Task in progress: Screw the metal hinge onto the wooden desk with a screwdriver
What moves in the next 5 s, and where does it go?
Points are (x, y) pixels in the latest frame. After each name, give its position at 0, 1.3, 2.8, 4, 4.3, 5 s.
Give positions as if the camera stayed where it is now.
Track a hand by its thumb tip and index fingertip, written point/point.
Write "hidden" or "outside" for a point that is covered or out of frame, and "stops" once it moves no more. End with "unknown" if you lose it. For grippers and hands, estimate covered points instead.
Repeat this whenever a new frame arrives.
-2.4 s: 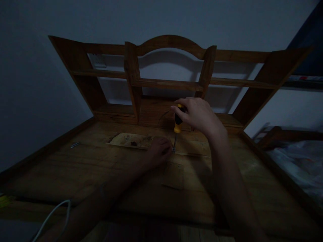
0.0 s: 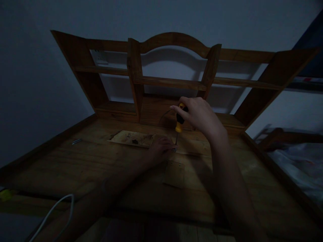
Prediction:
right hand: (176, 106)/(179, 108) (180, 107)/(180, 108) (176, 108)/(180, 110) (180, 112)/(176, 106) (178, 109)/(181, 110) (178, 111)/(179, 109)

